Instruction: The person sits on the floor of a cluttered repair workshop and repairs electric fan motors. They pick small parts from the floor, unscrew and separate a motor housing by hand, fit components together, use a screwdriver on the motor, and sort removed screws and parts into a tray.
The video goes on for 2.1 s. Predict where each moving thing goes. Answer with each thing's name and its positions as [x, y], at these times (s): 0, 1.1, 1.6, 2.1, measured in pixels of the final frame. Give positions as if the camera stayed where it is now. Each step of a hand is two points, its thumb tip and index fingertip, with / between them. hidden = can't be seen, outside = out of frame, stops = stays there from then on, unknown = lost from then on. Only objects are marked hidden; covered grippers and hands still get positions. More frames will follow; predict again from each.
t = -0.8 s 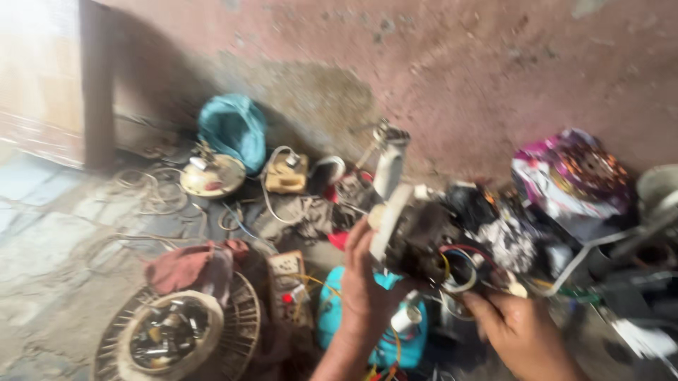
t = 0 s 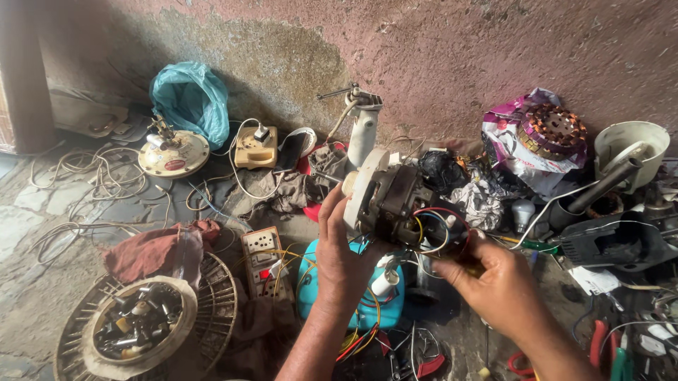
black smartphone: [291, 150] [291, 150] [294, 132] [237, 101]
left hand: [394, 241]/[354, 196] [296, 171]/[273, 169] [309, 148]/[281, 154] [263, 146]/[250, 147]

